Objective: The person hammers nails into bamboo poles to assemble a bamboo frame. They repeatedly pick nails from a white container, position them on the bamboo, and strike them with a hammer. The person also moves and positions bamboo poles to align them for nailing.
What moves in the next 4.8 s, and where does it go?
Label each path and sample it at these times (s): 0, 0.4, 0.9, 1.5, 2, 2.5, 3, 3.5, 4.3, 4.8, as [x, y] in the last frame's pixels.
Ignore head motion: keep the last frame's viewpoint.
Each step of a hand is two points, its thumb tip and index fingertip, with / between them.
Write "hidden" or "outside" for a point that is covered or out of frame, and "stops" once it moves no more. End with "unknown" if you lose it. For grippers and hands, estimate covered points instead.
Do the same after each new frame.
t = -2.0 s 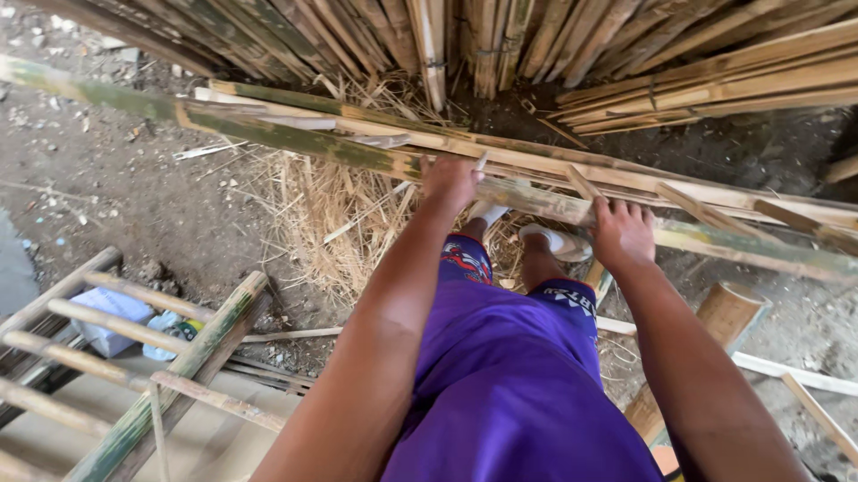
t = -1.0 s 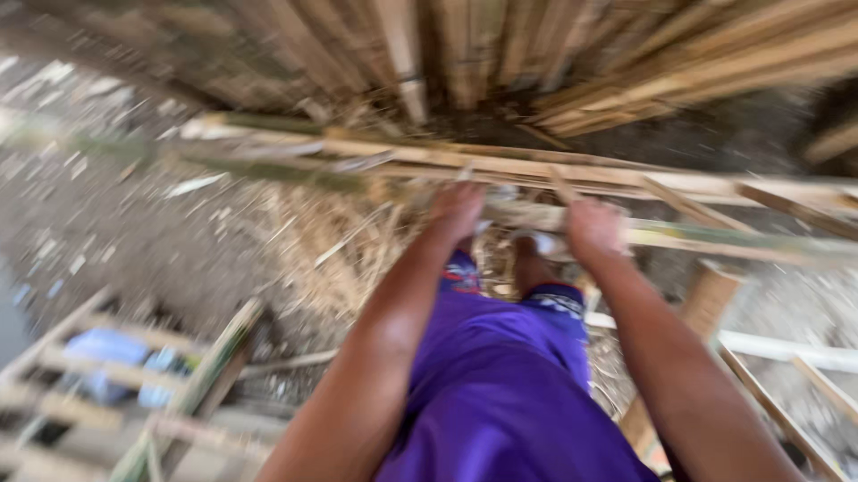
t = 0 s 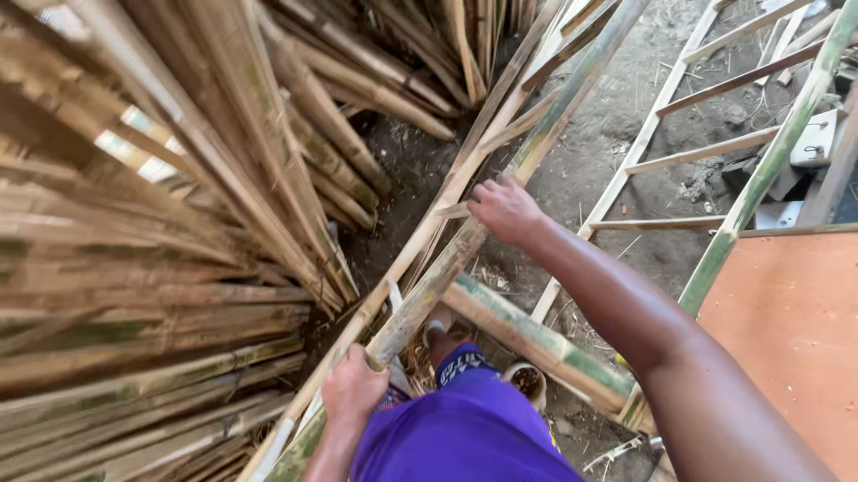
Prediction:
ladder-like bamboo panel with a mottled green rail: [496, 181] [560, 122] [556, 129] [553, 84] [592, 71] [568, 110] [624, 85] [629, 50] outside outside
left hand: [385, 366]/[363, 358] [488, 223]/[467, 213] [388, 322]/[343, 289] [454, 204]/[440, 194] [562, 114]/[544, 98] [485, 224]/[471, 224] [509, 241]/[500, 241] [474, 239]/[458, 234] [445, 91]/[439, 90] [508, 54]/[502, 51]
right hand: [488, 220]/[480, 213] [519, 173]/[505, 177] [508, 190]/[492, 193] [602, 45]/[603, 42] [475, 201]/[475, 211] [570, 115]/[565, 129] [561, 141]/[611, 138] [548, 129]/[591, 125] [549, 142]/[575, 158] [559, 145]/[579, 158]

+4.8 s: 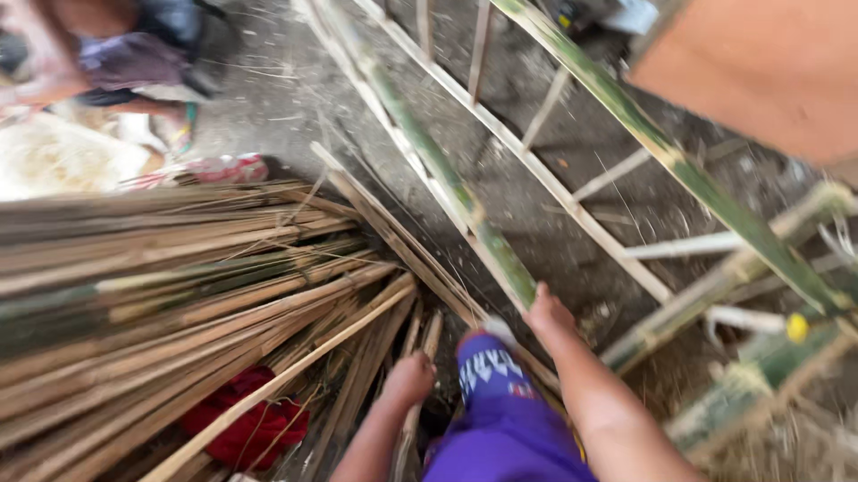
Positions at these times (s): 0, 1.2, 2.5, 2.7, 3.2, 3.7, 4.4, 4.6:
ladder-like bamboo panel with a mottled green rail: [389, 114] [395, 52] outside outside outside outside outside outside
left hand: [435, 369]/[427, 365] [435, 177]/[433, 155] outside outside outside outside outside outside
right hand: [525, 314]/[542, 291] [498, 272]/[514, 243] [512, 136]/[534, 131] [545, 120]/[565, 113] [629, 48]/[644, 41] [683, 23]/[693, 21] [631, 29]/[667, 7] [608, 51]/[650, 51]

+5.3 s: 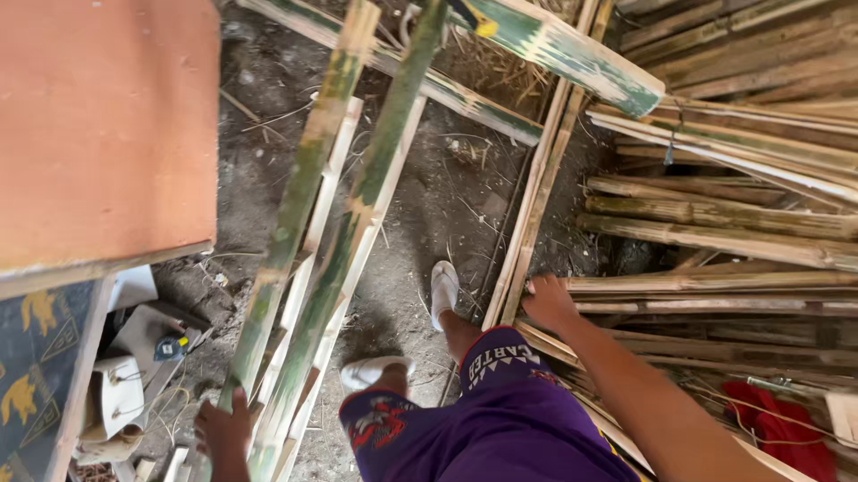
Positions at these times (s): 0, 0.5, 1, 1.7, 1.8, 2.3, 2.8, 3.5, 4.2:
ladder-like bamboo panel with a mottled green rail: [261, 348] [296, 255] [311, 221] [306, 224] [302, 237] [309, 250] [320, 275] [316, 274] [318, 293]
ladder-like bamboo panel with a green rail: [308, 348] [308, 348] [308, 348] [308, 348] [308, 348] [345, 312] [368, 323] [380, 331] [412, 340]
end frame with thick bamboo posts: [483, 54] [483, 54] [483, 54] [467, 14] [479, 22] [507, 30] [507, 42] [534, 34] [508, 36]
left hand: [244, 386]/[205, 392] [323, 204]/[287, 196] [321, 192]/[288, 184] [335, 176]/[288, 172] [329, 181]/[285, 176] [335, 179]/[294, 172] [344, 180]/[308, 173] [341, 183]/[306, 174] [356, 186]/[327, 172]
right hand: [529, 300]/[533, 285] [452, 198]/[451, 190] [470, 211]/[473, 209] [552, 68]/outside [551, 67]/[555, 2] [594, 91]/[601, 22] [608, 95]/[620, 32] [652, 99]/[663, 30] [640, 98]/[659, 34]

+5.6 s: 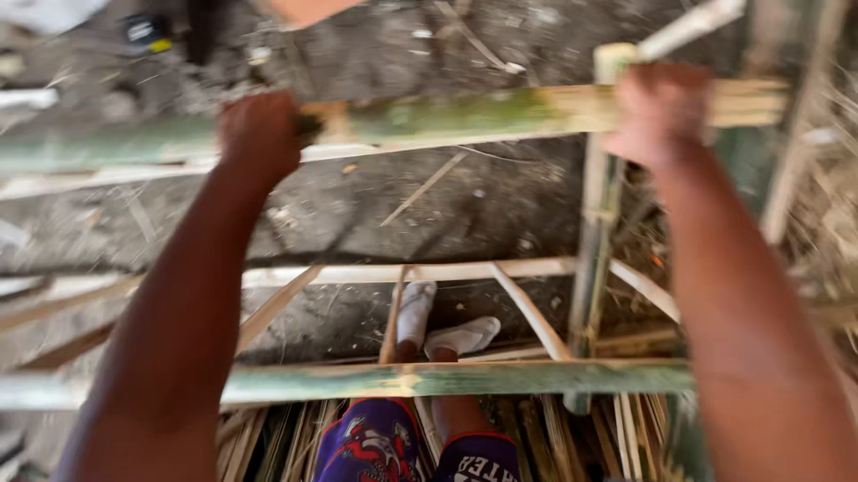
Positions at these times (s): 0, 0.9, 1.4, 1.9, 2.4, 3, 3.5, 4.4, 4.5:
ladder-like bamboo panel with a mottled green rail: [201, 154] [324, 166] [301, 179] [283, 143] [176, 52] [228, 67] [236, 70] [188, 93] [164, 84]
end frame with thick bamboo posts: [670, 228] [739, 258] [726, 279] [744, 213] [738, 164] [746, 149] [809, 25] [740, 58] [740, 58]
left hand: [292, 143]/[285, 124] [432, 157]/[406, 105] [407, 142]/[387, 111] [402, 154]/[389, 124] [419, 168]/[417, 138] [426, 154]/[426, 140] [434, 112]/[427, 95] [412, 58]/[406, 107] [420, 59]/[416, 101]
right hand: [626, 136]/[643, 115] [739, 178]/[806, 114] [711, 191]/[792, 121] [725, 171]/[803, 107] [742, 187]/[813, 138] [778, 188]/[835, 118] [780, 90]/outside [694, 115]/[698, 83] [697, 120]/[696, 82]

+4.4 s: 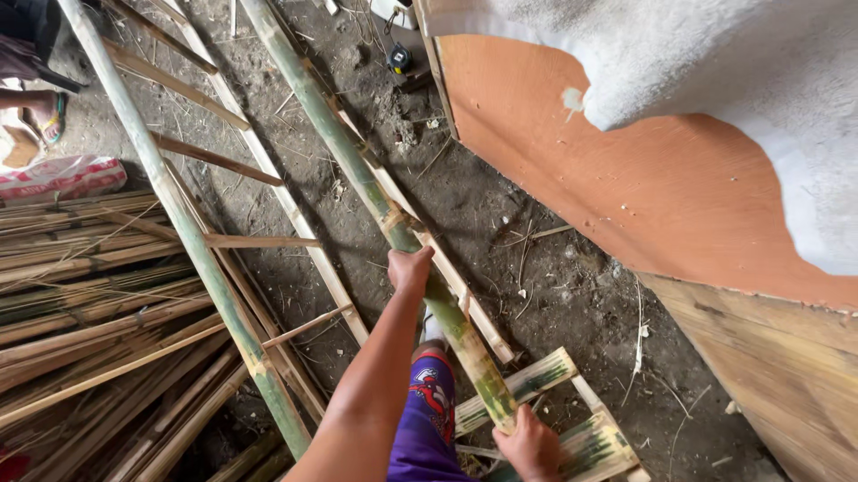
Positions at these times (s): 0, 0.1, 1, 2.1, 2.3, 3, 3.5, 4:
ladder-like bamboo panel with a mottled green rail: [346, 147] [341, 139] [383, 128] [469, 211] [473, 214] [518, 251] [496, 209] [501, 210]
end frame with thick bamboo posts: [550, 428] [550, 428] [550, 428] [551, 456] [555, 455] [572, 466] [575, 450] [581, 446]
left hand: [432, 248]/[410, 256] [429, 254]/[412, 262] [447, 238]/[435, 243] [484, 257]/[472, 256] [487, 261]/[474, 262] [573, 456]/[587, 418] [574, 449]/[619, 426] [578, 448]/[616, 426]
right hand: [500, 424]/[519, 414] [499, 428]/[520, 413] [522, 416]/[539, 415] [569, 445]/[603, 424] [574, 447]/[609, 430] [580, 457]/[613, 434] [587, 459]/[640, 434] [586, 459]/[637, 431]

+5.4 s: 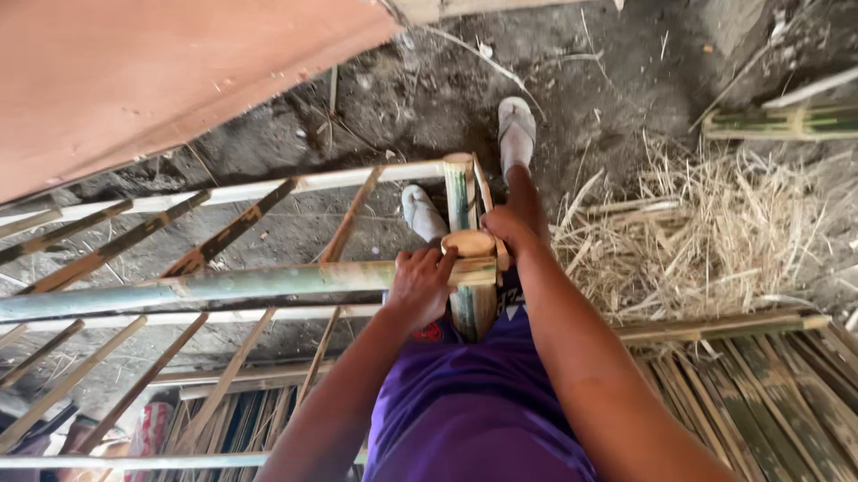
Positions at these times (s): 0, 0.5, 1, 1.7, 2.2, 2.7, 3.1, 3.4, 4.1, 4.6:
ladder-like bamboo panel with a mottled green rail: [168, 248] [152, 244] [152, 234] [153, 245] [147, 248] [149, 253] [166, 249] [196, 246] [317, 296] [411, 240]
end frame with thick bamboo posts: [472, 254] [466, 251] [471, 243] [462, 253] [459, 252] [459, 254] [456, 258] [470, 274] [516, 329] [494, 266]
left hand: [455, 292]/[453, 249] [453, 288]/[454, 249] [451, 286]/[460, 250] [445, 305]/[452, 271] [444, 302]/[447, 268] [442, 301]/[451, 267] [461, 308]/[465, 264] [495, 293]/[487, 263] [507, 292]/[509, 282] [540, 263]/[539, 258]
right hand: [482, 223]/[480, 231] [475, 217]/[472, 224] [465, 191]/[471, 202] [462, 214]/[466, 223] [463, 220]/[464, 228] [466, 219]/[466, 230] [507, 210]/[505, 210] [588, 257]/[584, 256] [537, 308]/[531, 308] [510, 290]/[508, 289]

